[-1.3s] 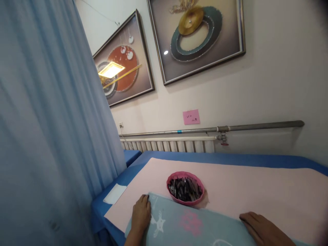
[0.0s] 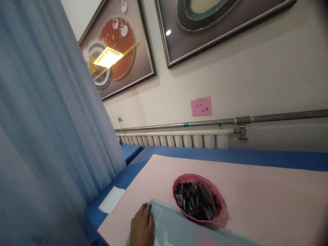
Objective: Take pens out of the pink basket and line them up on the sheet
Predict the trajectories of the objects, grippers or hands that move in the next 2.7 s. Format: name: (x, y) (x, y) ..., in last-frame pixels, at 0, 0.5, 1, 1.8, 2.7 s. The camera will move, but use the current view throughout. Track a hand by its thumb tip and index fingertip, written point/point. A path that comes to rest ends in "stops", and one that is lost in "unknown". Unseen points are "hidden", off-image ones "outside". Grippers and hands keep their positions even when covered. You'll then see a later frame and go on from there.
left hand: (149, 215)/(150, 205) (171, 171)/(171, 168) (182, 172)/(183, 174) (182, 173)/(182, 175) (183, 174)/(183, 177)

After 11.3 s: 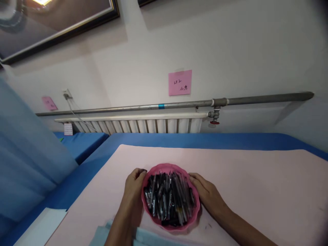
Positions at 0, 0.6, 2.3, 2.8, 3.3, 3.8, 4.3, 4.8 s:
pink basket of pens: (171, 197) (163, 199) (146, 196) stops
left hand: (148, 172)/(148, 175) (142, 173)/(143, 176) unknown
right hand: (190, 176)/(184, 176) (183, 183)/(178, 175) (235, 157)/(228, 175) (232, 158)/(226, 176) (225, 160)/(224, 178) (159, 181)/(162, 187) (164, 175)/(163, 182) (164, 174)/(163, 180)

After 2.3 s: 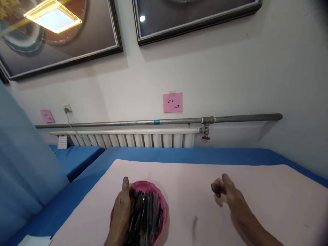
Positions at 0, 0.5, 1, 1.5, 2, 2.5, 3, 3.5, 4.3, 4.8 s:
clear pen barrel: hidden hidden hidden hidden hidden hidden (124, 190) (131, 191) (133, 191) hidden
right hand: (222, 172)/(218, 191) (219, 173)/(216, 192) (213, 175)/(214, 194) (153, 197)/(156, 204) (159, 191)/(158, 199) stops

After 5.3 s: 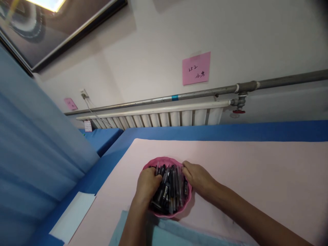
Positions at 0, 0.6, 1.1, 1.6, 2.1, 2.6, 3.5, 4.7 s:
clear pen barrel: hidden (157, 163) (139, 158) (169, 168) (172, 169) (172, 174) (144, 166) (177, 170)
thin black ink refill: hidden (165, 163) (172, 159) (195, 146) (192, 148) (182, 157) (136, 156) (179, 163)
left hand: (157, 175)/(159, 177) (170, 163)/(166, 166) (147, 155)/(150, 161) (174, 172)/(176, 179) (176, 174)/(180, 183) (179, 178)/(182, 182) (137, 155)/(139, 152) (178, 168)/(177, 176)
right hand: (182, 166)/(184, 174) (168, 178)/(169, 179) (169, 169)/(172, 175) (184, 151)/(182, 153) (183, 152)/(182, 155) (177, 163)/(177, 167) (181, 186)/(172, 193) (184, 152)/(184, 149)

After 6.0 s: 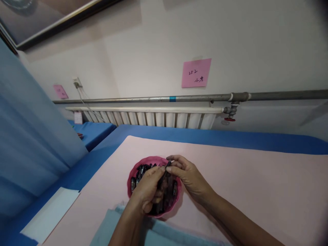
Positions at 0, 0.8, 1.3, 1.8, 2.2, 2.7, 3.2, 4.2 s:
clear pen barrel: (163, 177) (132, 165) (127, 166) (127, 166) (128, 166) (130, 167) (130, 166) (125, 165)
black pen grip tip: (169, 165) (124, 150) (120, 152) (120, 152) (121, 152) (123, 151) (124, 151) (118, 151)
left hand: (166, 165)/(166, 174) (132, 156)/(132, 156) (127, 156)/(127, 157) (128, 156)/(127, 159) (129, 156)/(129, 158) (130, 157)/(130, 158) (131, 157)/(130, 158) (126, 155)/(125, 158)
right hand: (168, 167)/(167, 159) (165, 175)/(161, 178) (147, 202)/(141, 202) (142, 210)/(136, 211) (147, 208)/(145, 217) (154, 204)/(149, 211) (158, 197)/(158, 205) (143, 196)/(138, 200)

